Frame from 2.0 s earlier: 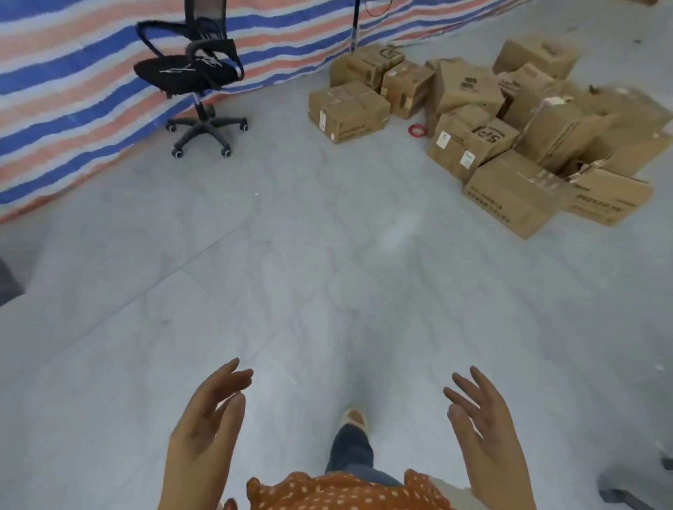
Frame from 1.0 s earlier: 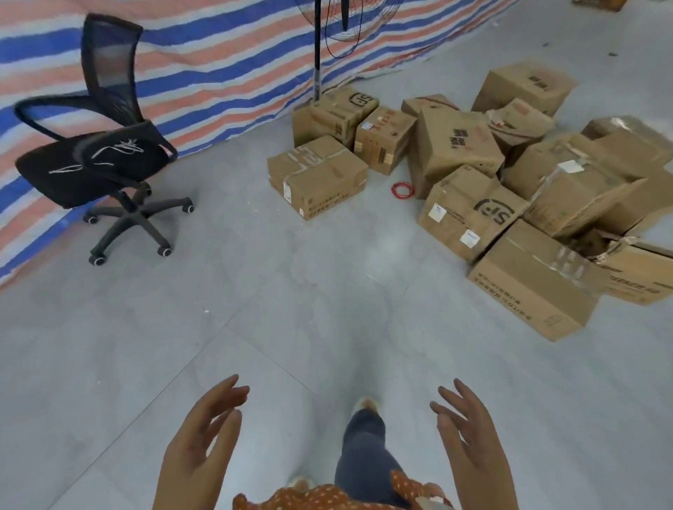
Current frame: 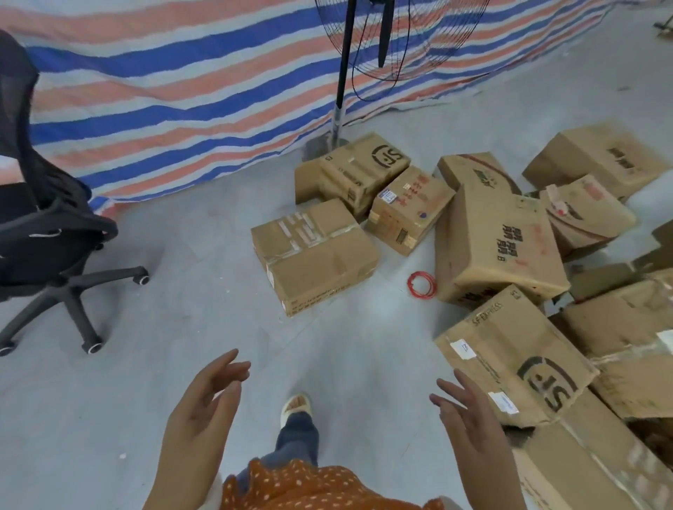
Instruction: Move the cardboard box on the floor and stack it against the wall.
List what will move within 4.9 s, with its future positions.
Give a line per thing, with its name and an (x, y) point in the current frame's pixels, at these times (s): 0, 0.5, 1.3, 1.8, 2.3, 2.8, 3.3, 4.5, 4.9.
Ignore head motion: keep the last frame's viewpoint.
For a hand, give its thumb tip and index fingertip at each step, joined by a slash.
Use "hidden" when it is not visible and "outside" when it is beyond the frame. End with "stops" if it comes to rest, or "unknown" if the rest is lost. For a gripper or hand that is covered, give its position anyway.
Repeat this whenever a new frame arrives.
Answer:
brown cardboard box with cross-shaped tape: (314, 254) (314, 254) (314, 254) (310, 247) (312, 227) (316, 186) (299, 215) outside hidden
left hand: (242, 376)/(246, 348) (277, 239)/(279, 221) (299, 258)/(285, 258) (287, 285)/(284, 289) (271, 248)/(268, 253) (274, 226)/(268, 232) (327, 300)/(313, 307) unknown
right hand: (442, 400)/(444, 363) (416, 207)/(412, 208) (372, 229)/(375, 230) (364, 241)/(367, 247) (372, 202)/(371, 202) (400, 141)/(395, 142) (373, 125)/(356, 126) outside unknown

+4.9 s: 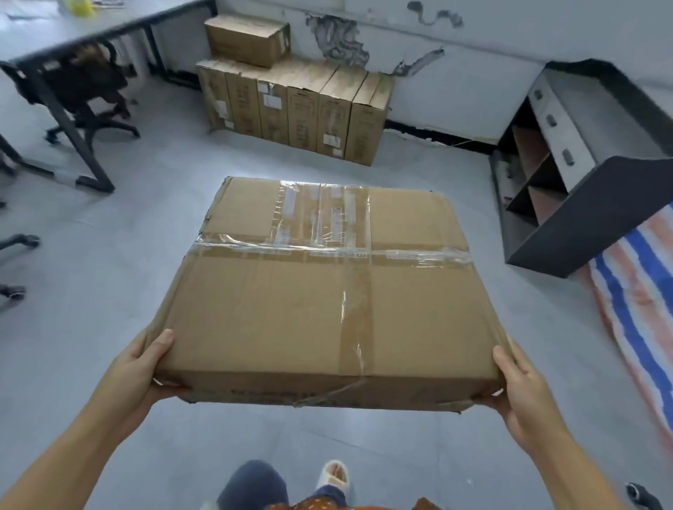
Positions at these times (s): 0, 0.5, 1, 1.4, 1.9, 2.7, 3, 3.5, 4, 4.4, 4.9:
brown cardboard box with cross-shaped tape: (331, 292) (273, 171) (223, 98) (204, 56) (184, 30) outside outside outside outside outside outside
left hand: (172, 332)/(181, 325) (160, 190)/(164, 193) (126, 109)/(130, 114) (126, 66)/(128, 68) (118, 32)/(120, 31) outside outside outside outside outside outside
right hand: (496, 347)/(491, 323) (386, 194)/(384, 186) (314, 116)/(316, 111) (283, 66)/(286, 64) (249, 37)/(250, 35) outside outside outside (267, 1)/(270, 1) (268, 3)/(273, 8) outside

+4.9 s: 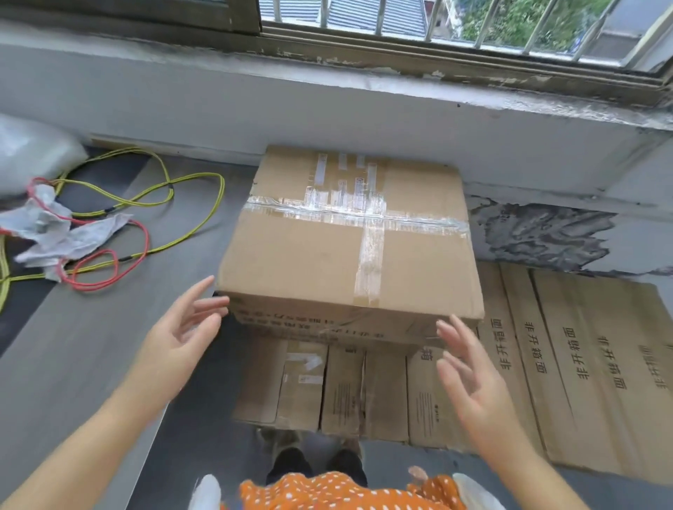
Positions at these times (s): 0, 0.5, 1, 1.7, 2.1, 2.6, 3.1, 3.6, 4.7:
left hand: (216, 313)/(219, 273) (273, 443)/(278, 393) outside/(308, 503) unknown
right hand: (439, 353)/(446, 307) outside/(478, 476) outside unknown

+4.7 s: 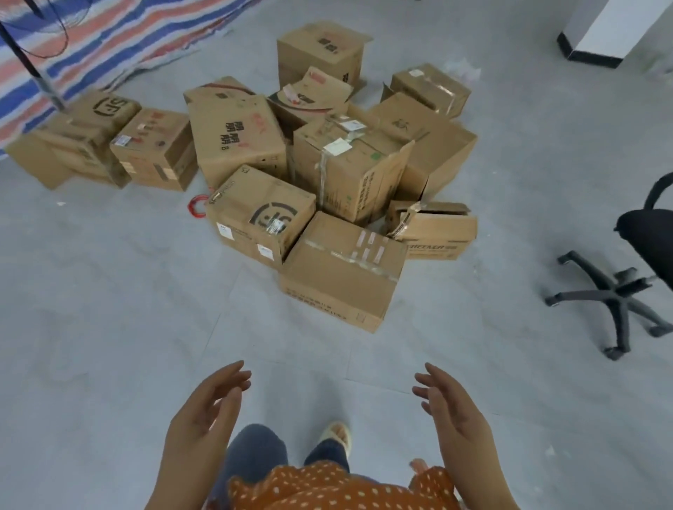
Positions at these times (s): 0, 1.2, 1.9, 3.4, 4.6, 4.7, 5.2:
worn brown cardboard box with single taped seam: (344, 269) (344, 269) (347, 260) (213, 200) hidden hidden hidden
left hand: (239, 389)/(254, 367) (297, 252)/(295, 252) (291, 256)/(288, 256) (145, 324)/(128, 309) unknown
right hand: (430, 388)/(421, 367) (388, 283)/(388, 284) (396, 295)/(400, 295) (344, 150)/(333, 138) outside unknown

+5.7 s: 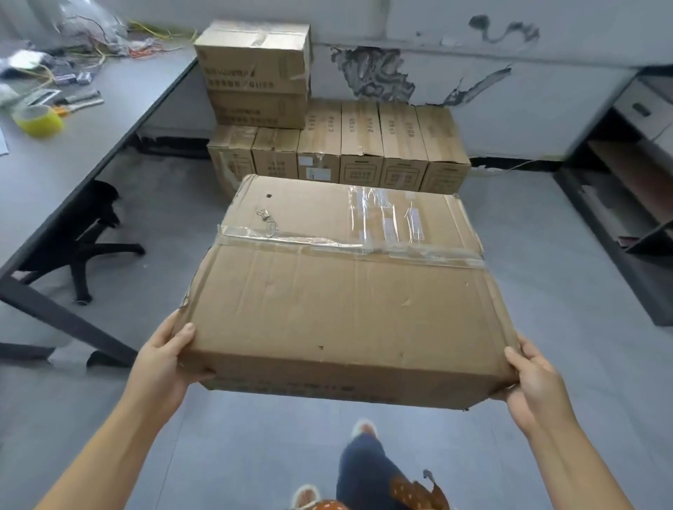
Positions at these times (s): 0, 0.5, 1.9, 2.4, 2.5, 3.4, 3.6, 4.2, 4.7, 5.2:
worn brown cardboard box with single taped seam: (347, 291) (352, 187) (367, 98) (352, 113) (352, 112) (349, 98) stops
left hand: (192, 322)/(197, 300) (259, 174)/(259, 164) (318, 71)/(319, 65) (312, 103)/(298, 111) (310, 104)/(303, 113) (310, 87)/(304, 98) (316, 72)/(312, 78) (348, 34)/(346, 33) (340, 36)/(345, 29) (340, 55)/(350, 51)
right hand: (503, 346)/(496, 324) (459, 179)/(454, 166) (423, 77)/(419, 69) (398, 104)/(402, 104) (398, 103)/(402, 103) (390, 94)/(397, 94) (384, 74)/(390, 73) (396, 51)/(400, 46) (385, 56)/(396, 51) (356, 82)/(371, 80)

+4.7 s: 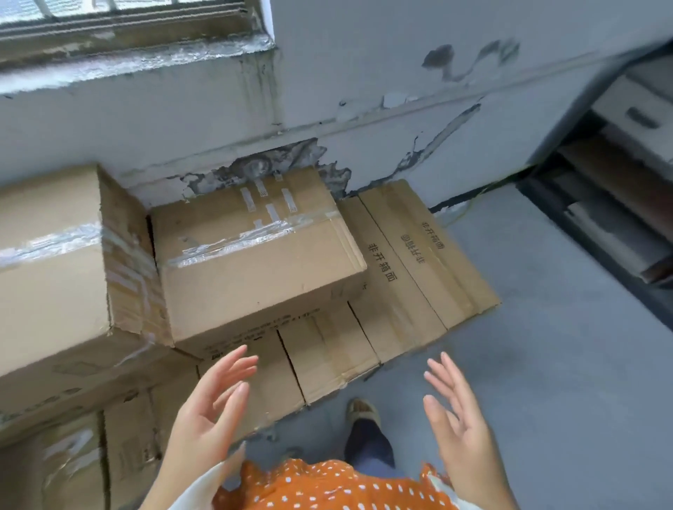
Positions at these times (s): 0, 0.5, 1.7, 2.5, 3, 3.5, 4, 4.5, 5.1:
left hand: (248, 385)/(254, 348) outside/(329, 495) unknown
right hand: (418, 391)/(437, 354) outside unknown

